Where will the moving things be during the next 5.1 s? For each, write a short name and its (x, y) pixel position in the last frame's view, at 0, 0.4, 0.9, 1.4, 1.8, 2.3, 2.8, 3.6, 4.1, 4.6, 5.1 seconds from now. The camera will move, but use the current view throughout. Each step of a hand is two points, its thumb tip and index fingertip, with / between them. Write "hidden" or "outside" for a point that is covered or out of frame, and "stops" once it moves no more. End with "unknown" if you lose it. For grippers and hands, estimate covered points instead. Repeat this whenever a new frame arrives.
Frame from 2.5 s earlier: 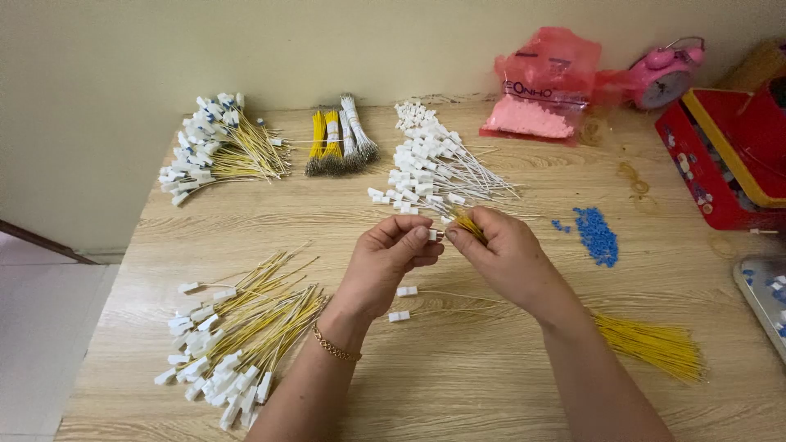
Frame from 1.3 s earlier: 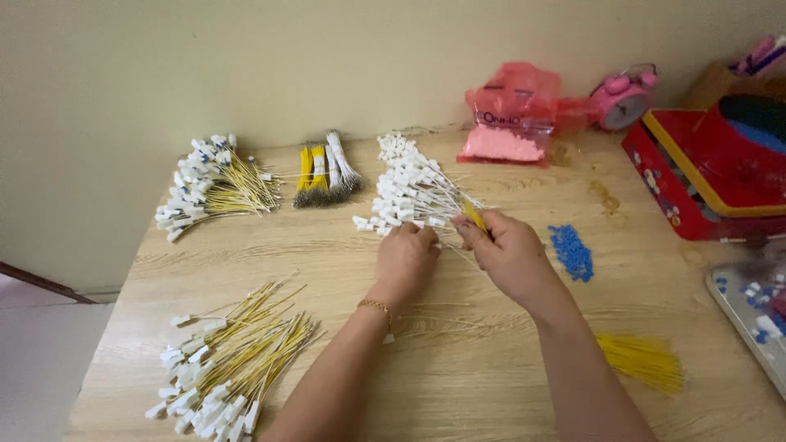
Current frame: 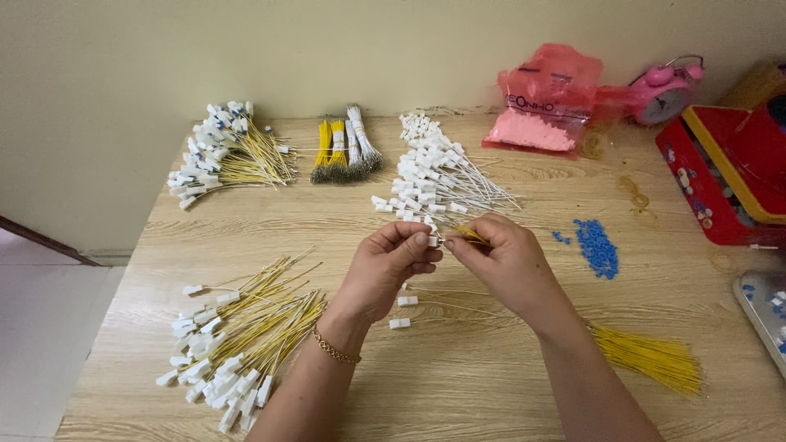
small bunch of yellow wires: (470, 233) (471, 233) (452, 241) (496, 197) (480, 211) (462, 223) (470, 226) (469, 231) (461, 233) (513, 185) (498, 202)
white connector with wire: (432, 241) (431, 242) (432, 247) (416, 270) (404, 289) (404, 289) (404, 289) (404, 289) (404, 289) (404, 289) hidden
white connector with wire: hidden hidden hidden hidden (423, 206) (427, 227) (435, 236) (436, 240) (433, 244) (390, 283) hidden
left hand: (423, 235)/(427, 229) (422, 234)/(425, 230) (423, 242)/(423, 238) (416, 257)/(409, 252) (426, 222)/(430, 216) (428, 232)/(431, 226) (429, 234)/(432, 226) (426, 233)/(432, 229) (425, 238)/(428, 233) (418, 224)/(418, 219) (442, 203)/(440, 194)
right hand: (454, 247)/(458, 247) (453, 248)/(452, 247) (443, 251)/(447, 259) (490, 200)/(490, 207) (465, 223)/(467, 218) (452, 238)/(451, 233) (453, 240)/(450, 235) (456, 249)/(458, 252) (449, 245)/(452, 253) (504, 190)/(500, 198) (483, 213)/(480, 206)

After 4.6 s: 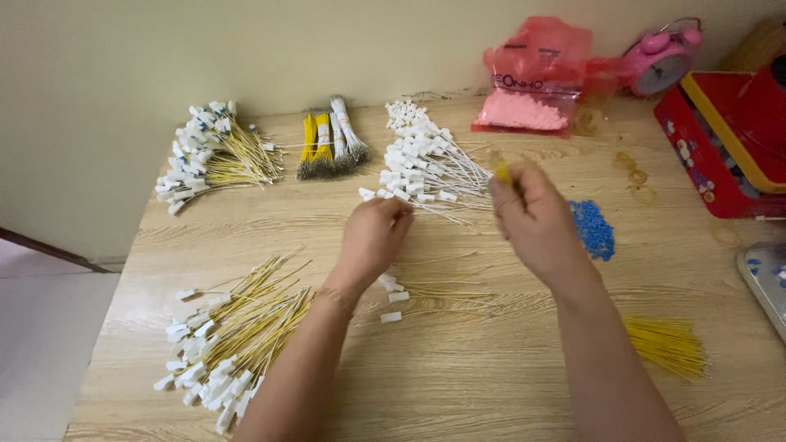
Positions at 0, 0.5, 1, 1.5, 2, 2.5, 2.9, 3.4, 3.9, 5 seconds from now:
small bunch of yellow wires: (504, 176) (490, 194) (463, 220) (462, 228) (456, 223) (445, 235) (516, 171) (501, 188) (464, 202) (450, 228)
white connector with wire: hidden (428, 187) (422, 225) (422, 231) (423, 233) (428, 240) (392, 278) hidden hidden hidden
white connector with wire: hidden hidden hidden hidden hidden hidden hidden (449, 179) (436, 199) (430, 231)
left hand: (412, 219)/(412, 213) (436, 195)/(434, 187) (423, 228)/(429, 217) (405, 223)/(420, 219) (407, 224)/(421, 223) (417, 231)/(422, 234) (405, 257)/(405, 257) (456, 192)/(457, 189) (440, 202)/(443, 200) (419, 229)/(425, 230)
right hand: (494, 182)/(492, 190) (475, 206)/(471, 199) (444, 236)/(445, 226) (442, 244)/(448, 238) (447, 242)/(444, 236) (434, 246)/(438, 247) (511, 183)/(506, 186) (493, 196)/(492, 192) (465, 215)/(464, 210) (442, 240)/(446, 239)

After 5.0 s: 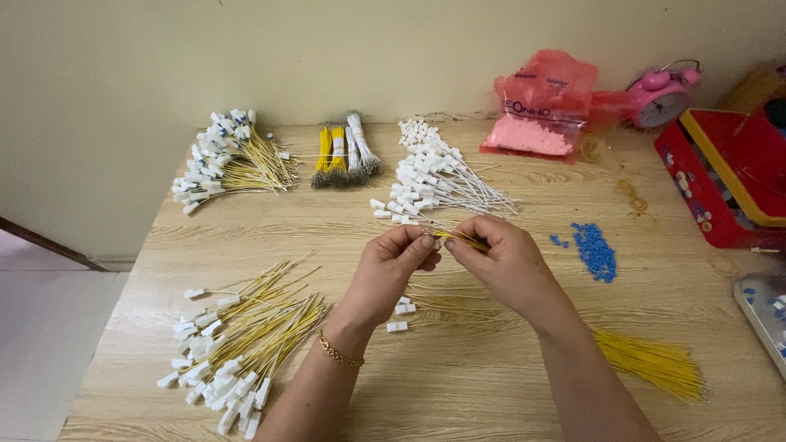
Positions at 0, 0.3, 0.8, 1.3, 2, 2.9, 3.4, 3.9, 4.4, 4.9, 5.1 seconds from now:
small bunch of yellow wires: (459, 238) (451, 235) (443, 241) (487, 206) (471, 223) (466, 233) (465, 239) (468, 241) (459, 239) (481, 210) (489, 194)
white connector with wire: (436, 242) (435, 245) (431, 250) (392, 272) hidden hidden hidden hidden hidden hidden hidden
white connector with wire: hidden hidden hidden hidden (415, 224) (428, 237) (427, 238) (433, 242) (432, 244) (394, 274) (394, 274)
left hand: (429, 238)/(434, 239) (425, 238)/(433, 235) (422, 244)/(431, 241) (404, 239)/(404, 232) (428, 237)/(427, 224) (426, 237)/(430, 231) (418, 232)/(425, 223) (422, 234)/(430, 227) (423, 234)/(430, 228) (406, 268)/(408, 261) (396, 239)/(395, 234)
right hand: (451, 250)/(455, 249) (450, 249)/(448, 249) (441, 255)/(441, 259) (483, 216)/(480, 203) (455, 235)/(451, 230) (449, 242)/(449, 243) (448, 251)/(454, 254) (451, 250)/(450, 253) (445, 250)/(445, 254) (479, 215)/(466, 212) (489, 198)/(482, 195)

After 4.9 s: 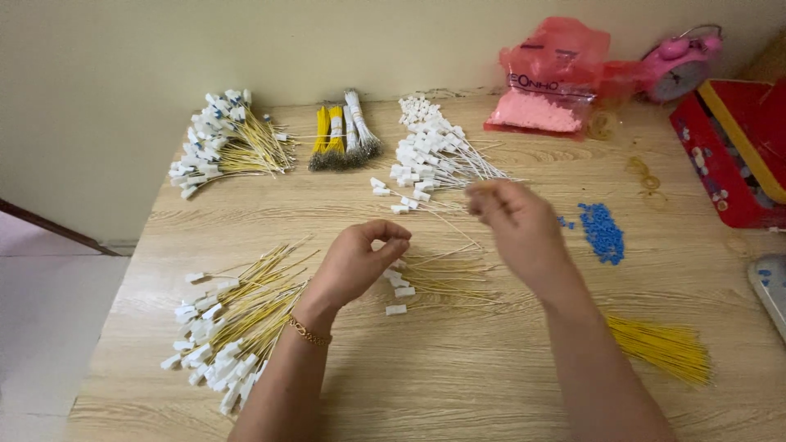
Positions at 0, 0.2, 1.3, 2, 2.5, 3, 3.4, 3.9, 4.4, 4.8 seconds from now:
small bunch of yellow wires: (484, 189) (494, 172) (463, 203) (466, 216) (469, 219) (464, 213) (461, 218) (453, 216) (448, 221) (447, 234)
white connector with wire: hidden hidden (424, 194) (427, 214) (428, 218) (429, 220) (430, 221) (426, 218) (433, 224) (431, 242)
left hand: (407, 250)/(408, 243) (396, 220)/(396, 215) (425, 204)/(431, 194) (420, 212)/(428, 209) (416, 213)/(426, 208) (420, 216)/(427, 207) (425, 218)/(428, 212) (419, 212)/(424, 207) (424, 215)/(429, 211) (429, 234)/(431, 227)
right hand: (483, 194)/(469, 191) (493, 176)/(486, 173) (453, 212)/(453, 205) (449, 220)/(448, 217) (449, 226)/(451, 226) (450, 226)/(445, 225) (451, 226)/(448, 224) (453, 224)/(449, 227) (444, 229)/(449, 229) (449, 244)/(444, 246)

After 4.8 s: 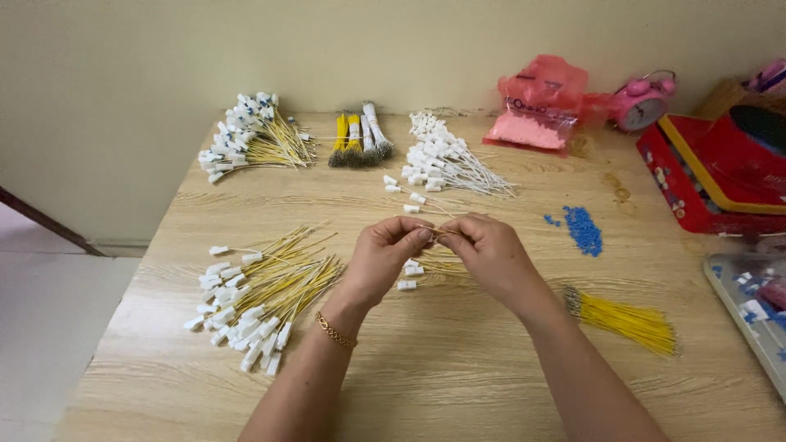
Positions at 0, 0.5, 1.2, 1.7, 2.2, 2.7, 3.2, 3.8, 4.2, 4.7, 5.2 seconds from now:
small bunch of yellow wires: (445, 232) (473, 216) (458, 210) (465, 209) (458, 212) (462, 211) (463, 212) (462, 214) (451, 217) (476, 208) (472, 213)
white connector with wire: (411, 209) (398, 205) (422, 207) (423, 210) (424, 211) (424, 212) (424, 213) (429, 216) (431, 220) (388, 270) (388, 270)
left hand: (428, 233)/(429, 228) (406, 217)/(403, 204) (415, 208)/(418, 199) (417, 206)/(420, 201) (416, 209)/(420, 204) (412, 210)/(418, 206) (412, 209)/(416, 204) (418, 213)/(420, 209) (422, 219)/(424, 215) (415, 231)/(410, 227) (418, 213)/(418, 204)
right hand: (446, 240)/(442, 242) (472, 221)/(465, 220) (445, 219)/(444, 217) (456, 215)/(452, 216) (452, 219)/(443, 218) (456, 217)/(454, 222) (452, 221)/(452, 223) (451, 220)/(450, 223) (444, 224)/(441, 228) (475, 209)/(467, 205) (468, 219)/(462, 217)

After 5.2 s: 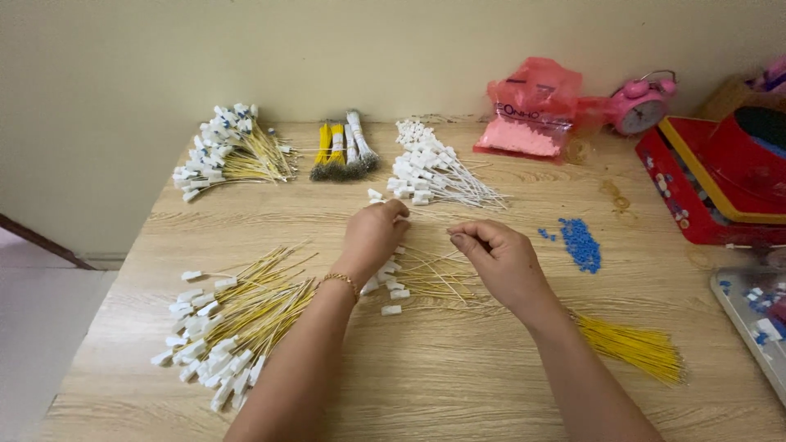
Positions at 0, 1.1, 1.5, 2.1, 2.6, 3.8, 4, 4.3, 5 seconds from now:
small bunch of yellow wires: (459, 232) (439, 243) (439, 243) (432, 246) hidden hidden hidden hidden hidden
bunch of yellow wires with metal tips: hidden hidden hidden hidden (612, 336) (579, 228) (518, 228) (459, 231) (459, 232)
white connector with wire: (403, 216) (414, 239) (414, 241) (415, 245) hidden hidden hidden hidden hidden
white connector with wire: (379, 208) (379, 208) (379, 208) (379, 208) (379, 208) (381, 208) (381, 208) (383, 207) (420, 229)
left hand: (406, 227)/(407, 218) (412, 241)/(415, 226) (417, 243)/(418, 228) (414, 243)/(415, 230) (418, 261)/(411, 256) (380, 213)/(380, 198) (382, 217)/(383, 205) (387, 220)/(383, 209) (418, 232)/(424, 225)
right hand: (455, 239)/(449, 236) (438, 247)/(436, 249) (436, 248)/(435, 252) (431, 250)/(432, 253) (608, 321)/(609, 301) (575, 249)/(570, 238) (506, 245)/(507, 242) (449, 243)/(448, 237) (434, 240)/(433, 236)

